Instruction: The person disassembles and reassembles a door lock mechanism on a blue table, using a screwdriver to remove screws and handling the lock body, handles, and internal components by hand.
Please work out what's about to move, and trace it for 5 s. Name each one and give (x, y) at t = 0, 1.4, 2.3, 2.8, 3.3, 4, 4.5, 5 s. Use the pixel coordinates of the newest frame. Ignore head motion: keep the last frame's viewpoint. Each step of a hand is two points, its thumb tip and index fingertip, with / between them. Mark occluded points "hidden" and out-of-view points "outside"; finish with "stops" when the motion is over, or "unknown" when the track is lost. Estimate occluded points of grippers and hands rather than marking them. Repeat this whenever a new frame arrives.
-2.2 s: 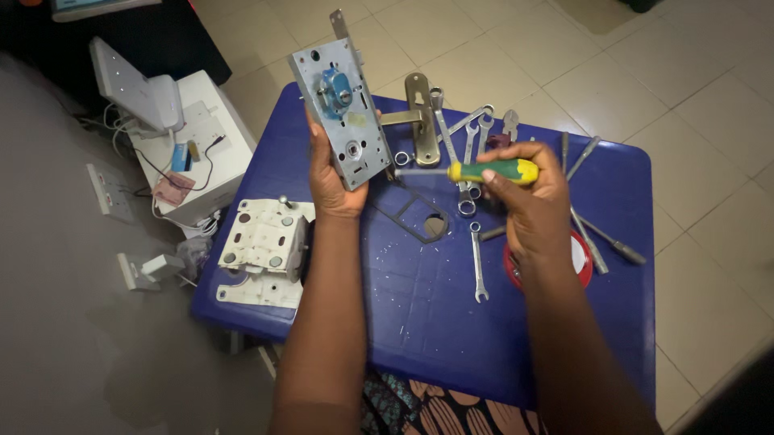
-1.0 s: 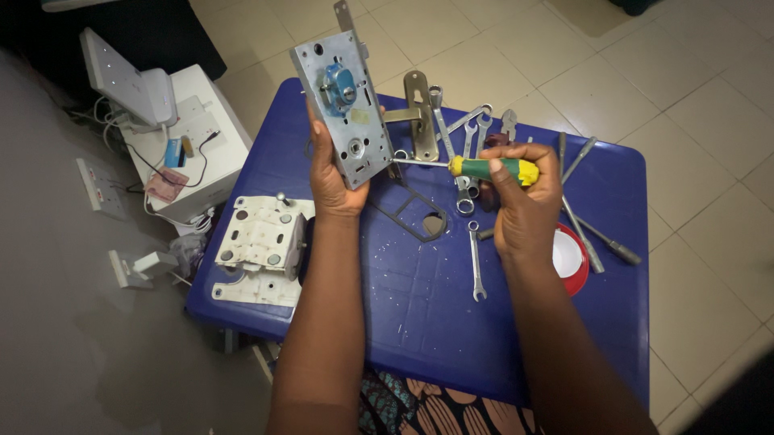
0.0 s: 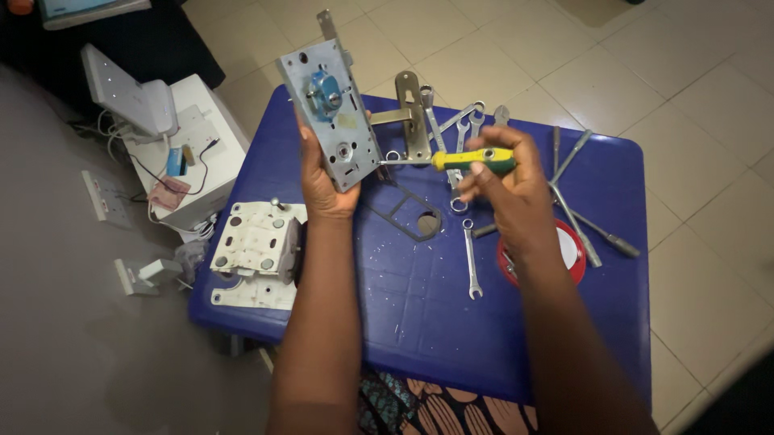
silver mortise lock body: (331, 114) (317, 114) (327, 116) (325, 117) (327, 114) (363, 121) stops
yellow and green screwdriver: (455, 161) (451, 161) (450, 163) (474, 162) (480, 215) (443, 230) (450, 230) (453, 229)
left hand: (300, 133)/(313, 94) (281, 136)/(317, 100) (293, 131)/(324, 99) (290, 133)/(325, 101) (282, 130)/(330, 95) (318, 125)/(368, 89) stops
right hand: (475, 168)/(485, 136) (473, 170)/(478, 154) (475, 168)/(477, 150) (501, 168)/(520, 137) (482, 169)/(481, 155) (410, 226)/(407, 173) (418, 222)/(415, 168) (419, 218)/(416, 166)

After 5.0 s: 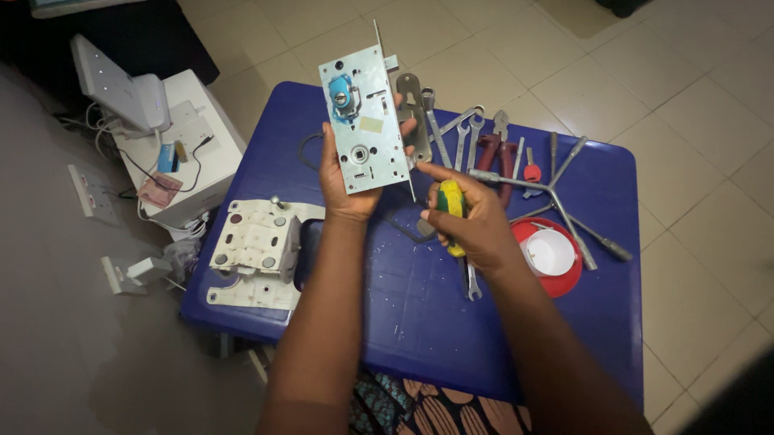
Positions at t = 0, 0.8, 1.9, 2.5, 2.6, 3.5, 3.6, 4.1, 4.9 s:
silver mortise lock body: (364, 120) (328, 113) (349, 112) (351, 112) stops
yellow and green screwdriver: (455, 230) (402, 247) (399, 238) (379, 238) (395, 229) (401, 191) (401, 189) (404, 188) (428, 232)
left hand: (318, 124)/(368, 90) (286, 128)/(327, 87) (313, 129)/(333, 118) (315, 128)/(335, 120) (316, 129)/(336, 119) (323, 127)/(345, 118) stops
right hand: (422, 218)/(419, 166) (385, 250)/(387, 235) (393, 247)/(394, 233) (382, 235)/(383, 231) (389, 233)/(389, 224) (388, 182)/(402, 164) (390, 181)/(405, 163) (393, 184)/(405, 160) (412, 177)/(404, 171)

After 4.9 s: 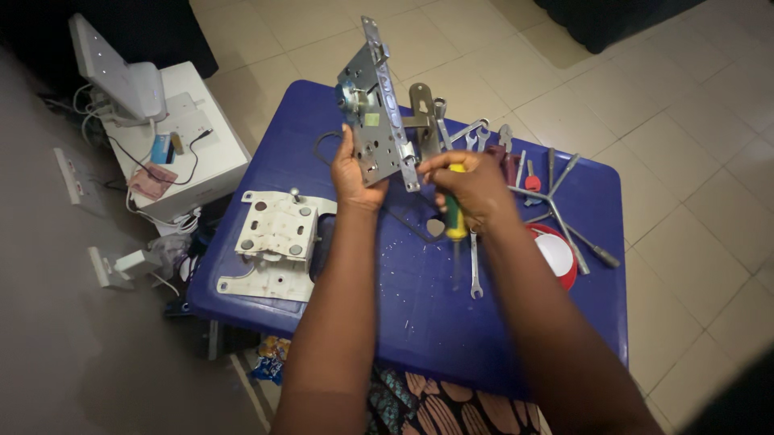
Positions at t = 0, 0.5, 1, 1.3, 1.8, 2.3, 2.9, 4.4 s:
yellow and green screwdriver: (456, 224) (436, 241) stops
left hand: (343, 127)/(363, 120) (344, 126)/(365, 120) (347, 123)/(368, 118) (347, 124)/(366, 117) (341, 125)/(362, 117) (340, 124)/(362, 115) (340, 125)/(359, 118) (355, 117)/(373, 105)
right hand: (429, 176)/(422, 170) (423, 177)/(420, 170) (421, 175)/(427, 161) (426, 171)/(449, 152) (431, 167)/(460, 150) (431, 164)/(456, 155) (422, 169)/(448, 160) (441, 169)/(422, 165)

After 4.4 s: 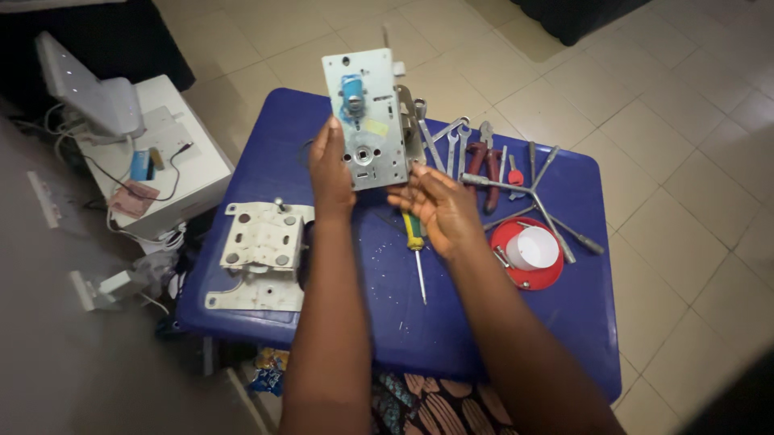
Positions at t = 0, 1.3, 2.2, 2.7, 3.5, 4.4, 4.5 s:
silver mortise lock body: (366, 120) (403, 125) (401, 130) (389, 131) (395, 126) stops
left hand: (334, 125)/(351, 112) (368, 144)/(380, 102) (372, 151)/(378, 102) (333, 123)/(369, 107) (332, 145)/(373, 109) stops
right hand: (422, 170)/(404, 167) (416, 187)/(407, 175) (407, 194)/(396, 180) (415, 193)/(392, 180) (404, 199)/(397, 197) stops

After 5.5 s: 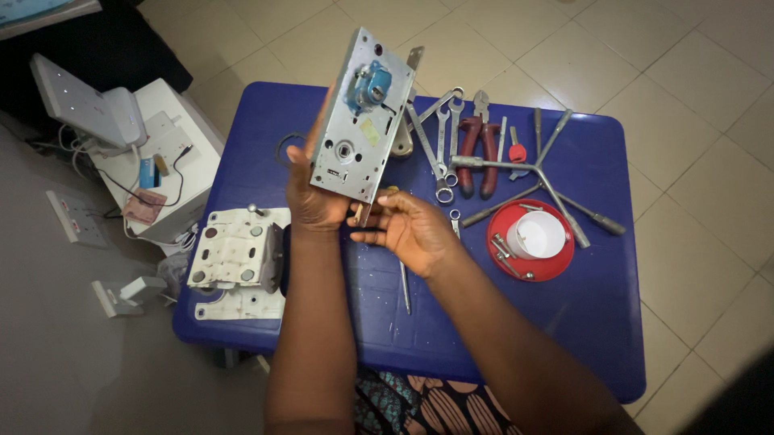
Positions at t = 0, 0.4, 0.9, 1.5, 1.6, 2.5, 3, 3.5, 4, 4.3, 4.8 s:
silver mortise lock body: (362, 117) (354, 116) (326, 117) (274, 104) (255, 107) (213, 135) (321, 119) (370, 117) (356, 127) (345, 137) (326, 135)
left hand: (288, 157)/(338, 100) (261, 151)/(328, 97) (293, 143)/(299, 90) (288, 147)/(242, 82) (266, 130)/(224, 79) (157, 172)/(156, 106) (337, 158)/(303, 119) (330, 136)/(301, 113) (296, 133)/(372, 95) (282, 132)/(360, 95) (269, 134)/(338, 97)
right hand: (387, 198)/(380, 200) (374, 199)/(362, 201) (399, 184)/(397, 184) (369, 209)/(366, 202) (351, 221)/(347, 209) (328, 202)/(324, 195) (365, 173)/(359, 164) (417, 159)/(408, 159) (414, 163)/(405, 164) (401, 173)/(383, 175) (408, 164)/(403, 181)

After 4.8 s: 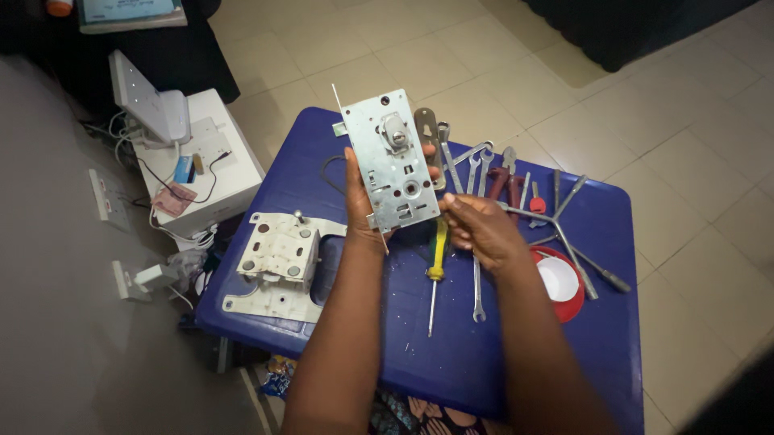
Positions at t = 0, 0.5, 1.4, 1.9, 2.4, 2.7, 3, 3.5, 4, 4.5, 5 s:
silver mortise lock body: (389, 162) (397, 164) (392, 168) (434, 141) (437, 142) (437, 141) (412, 137) (376, 155) (383, 157) (387, 158) (391, 160)
left hand: (342, 153)/(405, 133) (350, 151)/(414, 136) (355, 159)/(396, 146) (400, 170)/(381, 127) (403, 172)/(388, 126) (399, 172)/(388, 126) (367, 161)/(387, 130) (335, 157)/(391, 124) (348, 166)/(412, 135) (350, 166)/(410, 132) (360, 158)/(421, 146)
right hand: (450, 199)/(442, 214) (485, 220)/(472, 219) (410, 245)/(421, 196) (500, 202)/(442, 202) (521, 186)/(433, 205) (520, 186)/(436, 205) (451, 209)/(438, 196) (415, 232)/(422, 196) (422, 226)/(428, 203) (420, 225)/(428, 205) (413, 223)/(425, 203)

